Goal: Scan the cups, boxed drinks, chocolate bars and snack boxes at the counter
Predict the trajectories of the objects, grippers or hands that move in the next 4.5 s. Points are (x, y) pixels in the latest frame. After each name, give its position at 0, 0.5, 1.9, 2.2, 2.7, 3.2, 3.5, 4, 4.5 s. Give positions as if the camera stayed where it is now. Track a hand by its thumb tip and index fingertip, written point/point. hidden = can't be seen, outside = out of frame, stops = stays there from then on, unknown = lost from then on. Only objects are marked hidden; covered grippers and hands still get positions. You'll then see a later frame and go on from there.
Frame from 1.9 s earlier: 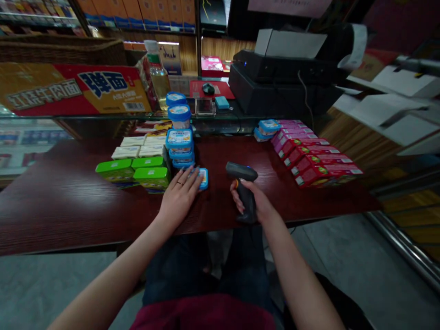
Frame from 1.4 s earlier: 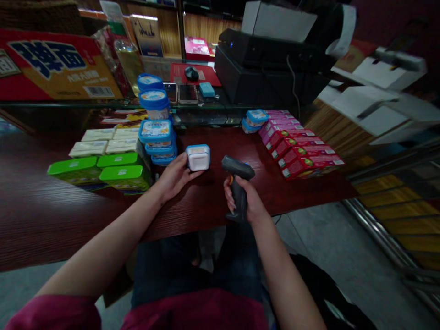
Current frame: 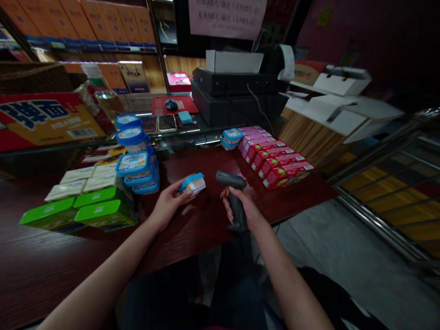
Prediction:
black handheld barcode scanner: (234, 192) (252, 186) (188, 185) (192, 181) (223, 171) (217, 176) (219, 176) (236, 180) (252, 184)
rectangular snack tub with blue lid: (193, 185) (230, 129) (234, 128) stops
rectangular snack tub with blue lid: (133, 165) (133, 165) (133, 165) (129, 165) (185, 164) (185, 164) (186, 164) (203, 172) (235, 156)
left hand: (194, 191)/(192, 179) (230, 137)/(234, 126) (131, 178)/(138, 159) (127, 175)/(134, 160) (169, 160)/(183, 157) (179, 158)/(187, 160) (180, 158)/(187, 159) (208, 180)/(204, 167) (233, 164)/(232, 155)
right hand: (229, 188)/(224, 195) (247, 179)/(239, 187) (183, 175)/(178, 189) (190, 171)/(183, 185) (221, 162)/(216, 172) (213, 169)/(208, 179) (213, 170)/(211, 180) (232, 173)/(227, 181) (250, 179)/(243, 186)

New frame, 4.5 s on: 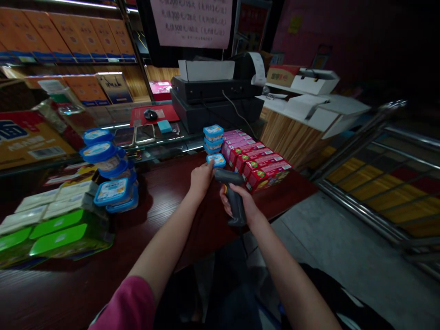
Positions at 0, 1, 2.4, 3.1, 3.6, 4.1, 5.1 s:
black handheld barcode scanner: (232, 190) (186, 195) (182, 203) (229, 192) (237, 191) (239, 192) (180, 188)
rectangular snack tub with blue lid: (113, 192) (112, 195) (148, 196) (189, 180) (220, 152) (221, 150) (223, 150)
rectangular snack tub with blue lid: (122, 204) (122, 204) (122, 204) (122, 204) (122, 204) (122, 204) (132, 199)
left hand: (215, 169)/(214, 161) (138, 202)/(122, 181) (130, 198)/(134, 189) (189, 183)/(188, 176) (228, 158)/(229, 150) (220, 157)/(222, 151) (141, 201)/(142, 190)
right hand: (228, 185)/(223, 193) (181, 187)/(178, 198) (178, 198)/(174, 212) (226, 188)/(221, 197) (235, 183)/(227, 191) (236, 185)/(228, 193) (175, 178)/(172, 191)

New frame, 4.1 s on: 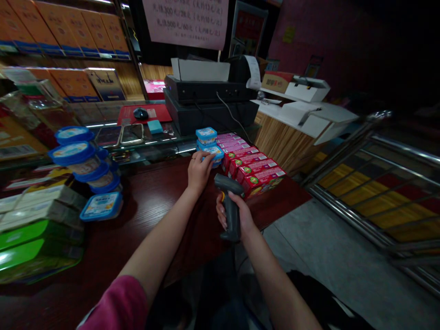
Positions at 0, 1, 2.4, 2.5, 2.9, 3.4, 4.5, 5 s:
black handheld barcode scanner: (230, 201) (166, 195) (212, 199) (218, 197) (225, 193) (228, 192) (166, 190) (174, 188)
rectangular snack tub with blue lid: (102, 206) (118, 204) (160, 218) (164, 212) (200, 150) (218, 143) (214, 145) (214, 145)
round snack cup with blue lid: (78, 158) (78, 158) (78, 158) (78, 158) (78, 158) (78, 158) (75, 162) (134, 180)
left hand: (213, 161)/(215, 155) (122, 209)/(124, 197) (150, 233)/(162, 213) (155, 229)/(165, 211) (202, 162)/(204, 148) (223, 150)/(222, 150) (91, 160)/(40, 149) (119, 178)/(137, 174)
right hand: (227, 192)/(219, 200) (162, 184)/(158, 198) (209, 193)/(203, 204) (215, 191)/(209, 203) (222, 185)/(214, 193) (225, 183)/(217, 190) (164, 181)/(161, 193) (172, 181)/(167, 193)

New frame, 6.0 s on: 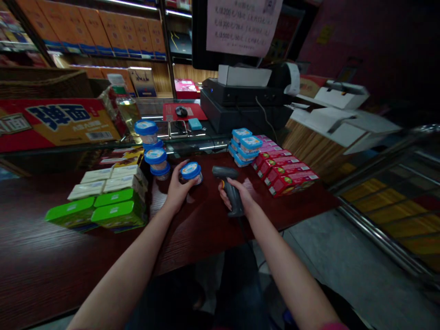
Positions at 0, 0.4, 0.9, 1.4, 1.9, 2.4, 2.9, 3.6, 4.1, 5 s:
black handheld barcode scanner: (229, 184) (265, 196) (268, 196) (248, 192) (213, 176) (220, 174) (215, 180) (225, 182) (270, 199) (268, 199)
round snack cup with blue lid: (191, 173) (241, 180) (253, 169) stops
round snack cup with blue lid: (156, 159) (156, 159) (156, 159) (156, 159) (159, 159) (185, 168) (185, 170) (190, 171) (245, 166) (257, 160)
left hand: (199, 178)/(187, 162) (244, 189)/(239, 171) (255, 174)/(248, 166) (184, 176)/(176, 161) (170, 164)/(151, 152) (182, 165)/(185, 160) (183, 168)/(185, 166) (194, 173)/(184, 161) (250, 174)/(242, 159) (210, 181)/(207, 163)
right hand: (227, 179)/(221, 188) (263, 191)/(254, 197) (266, 189)/(257, 193) (246, 187)/(239, 193) (210, 168)/(205, 179) (219, 166)/(214, 177) (212, 175)/(207, 184) (223, 176)/(217, 185) (270, 193)/(260, 197) (266, 193)/(256, 199)

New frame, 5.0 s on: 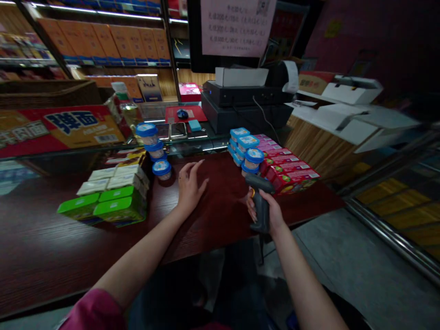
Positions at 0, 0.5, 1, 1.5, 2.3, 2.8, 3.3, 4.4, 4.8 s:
black handheld barcode scanner: (261, 197) (200, 178) (202, 182) (198, 184) (215, 185) (263, 198) (263, 199) (199, 167) (200, 167)
round snack cup with blue lid: (162, 170) (165, 169) (169, 169) (173, 170) (182, 169) (247, 139) (258, 144) stops
left hand: (206, 179)/(202, 162) (171, 173)/(162, 163) unknown
right hand: (258, 191)/(250, 197) (199, 169)/(195, 181) (197, 177)/(193, 187) (193, 178)/(191, 189) (212, 179)/(207, 188) (260, 192)/(254, 194) (260, 192)/(253, 194) (195, 160)/(194, 168) (197, 160)/(195, 168)

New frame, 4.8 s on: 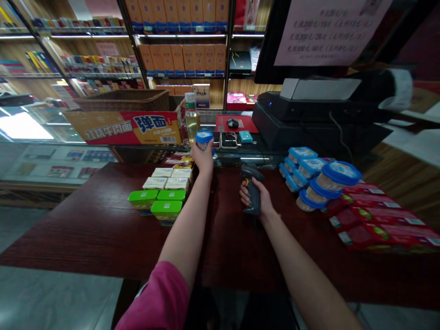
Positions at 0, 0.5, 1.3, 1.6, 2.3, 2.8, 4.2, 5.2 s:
black handheld barcode scanner: (252, 185) (263, 188) (256, 198) (259, 199) (359, 269) (359, 272) (254, 191) (254, 197)
round snack cup with blue lid: (204, 139) (224, 172) (228, 176) (231, 177) (328, 227) (333, 221) (327, 220) (327, 220)
round snack cup with blue lid: (206, 155) (206, 155) (206, 155) (206, 155) (206, 155) (206, 155) (213, 152) (223, 177)
left hand: (212, 140)/(198, 138) (218, 164)/(226, 169) (227, 172)/(226, 176) (231, 176)/(228, 171) (320, 239)/(330, 228) (319, 229)/(335, 220) (220, 155)/(207, 146) (224, 177)/(218, 171)
right hand: (250, 177)/(246, 184) (260, 177)/(254, 186) (251, 189)/(245, 199) (255, 190)/(248, 199) (359, 263)/(338, 259) (357, 263)/(336, 256) (253, 181)/(246, 191) (252, 189)/(246, 199)

